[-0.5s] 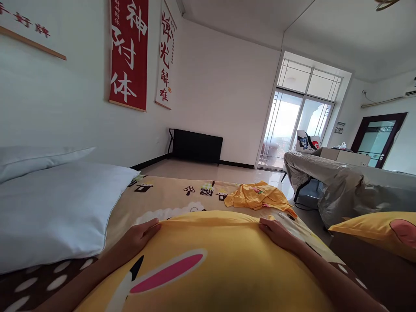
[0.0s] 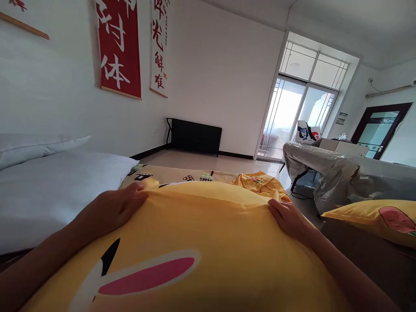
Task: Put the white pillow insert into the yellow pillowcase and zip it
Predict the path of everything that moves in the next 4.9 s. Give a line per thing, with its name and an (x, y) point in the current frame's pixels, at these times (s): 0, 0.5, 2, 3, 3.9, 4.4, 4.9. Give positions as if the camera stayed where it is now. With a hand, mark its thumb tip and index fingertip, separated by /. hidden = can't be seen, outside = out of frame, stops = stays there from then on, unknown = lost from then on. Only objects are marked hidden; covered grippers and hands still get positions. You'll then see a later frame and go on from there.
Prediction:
yellow rabbit-print pillowcase: (208, 243) (206, 246) (198, 241) (193, 246) (198, 243) (201, 242) (200, 238)
right hand: (269, 209)/(271, 214) (251, 227)/(257, 235) (263, 204)/(256, 195) (264, 207)/(257, 200) (260, 205)/(255, 203) (271, 207)/(264, 199) (270, 207)/(264, 197)

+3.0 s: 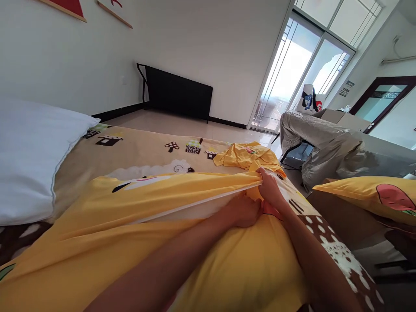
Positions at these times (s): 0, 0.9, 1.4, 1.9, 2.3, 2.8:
yellow rabbit-print pillowcase: (172, 230) (179, 227) (184, 223) (182, 220) (181, 215) (181, 208)
white pillow insert: (192, 213) (193, 211) (188, 210) (187, 210) (184, 213) (178, 210)
left hand: (263, 210)/(257, 210) (262, 202)/(261, 201) (260, 188)/(260, 188) (255, 187)/(262, 188) (264, 191)/(270, 186) (255, 205)/(266, 193)
right hand: (262, 185)/(254, 176) (257, 182)/(251, 180) (268, 184)/(261, 175) (268, 185)/(262, 173) (270, 185)/(266, 173) (262, 185)/(258, 175)

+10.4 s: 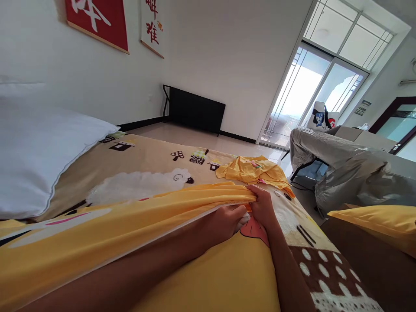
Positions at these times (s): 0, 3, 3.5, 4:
yellow rabbit-print pillowcase: (146, 234) (156, 231) (158, 230) (159, 229)
white pillow insert: (243, 221) hidden hidden (232, 219)

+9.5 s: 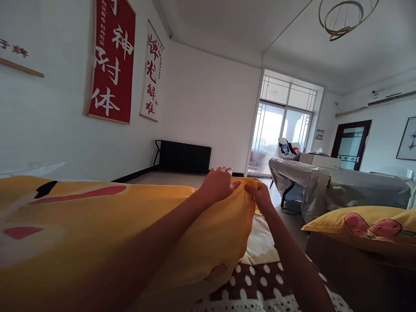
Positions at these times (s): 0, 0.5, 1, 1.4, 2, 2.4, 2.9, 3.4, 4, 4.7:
yellow rabbit-print pillowcase: (120, 238) (150, 225) (159, 217) (154, 226) (126, 236) (127, 227) (139, 222) (161, 216) (166, 211) (161, 212)
white pillow insert: hidden hidden hidden hidden (179, 263) (184, 262) (186, 253) (198, 254) (174, 244) (174, 244)
left hand: (236, 180)/(229, 177) (251, 189)/(243, 190) (253, 182)/(240, 182) (222, 191)/(214, 191) (183, 176)/(175, 182) (220, 176)/(217, 178) (224, 159)/(222, 162) (237, 154)/(229, 162) (234, 147)/(226, 153) (231, 139)/(215, 144)
right hand: (245, 186)/(246, 184) (252, 204)/(249, 203) (250, 197)/(246, 197) (247, 189)/(244, 193) (238, 169)/(236, 173) (240, 166)/(237, 169) (241, 205)/(241, 213) (244, 213)/(244, 220) (230, 222)/(232, 232) (234, 228)/(229, 223)

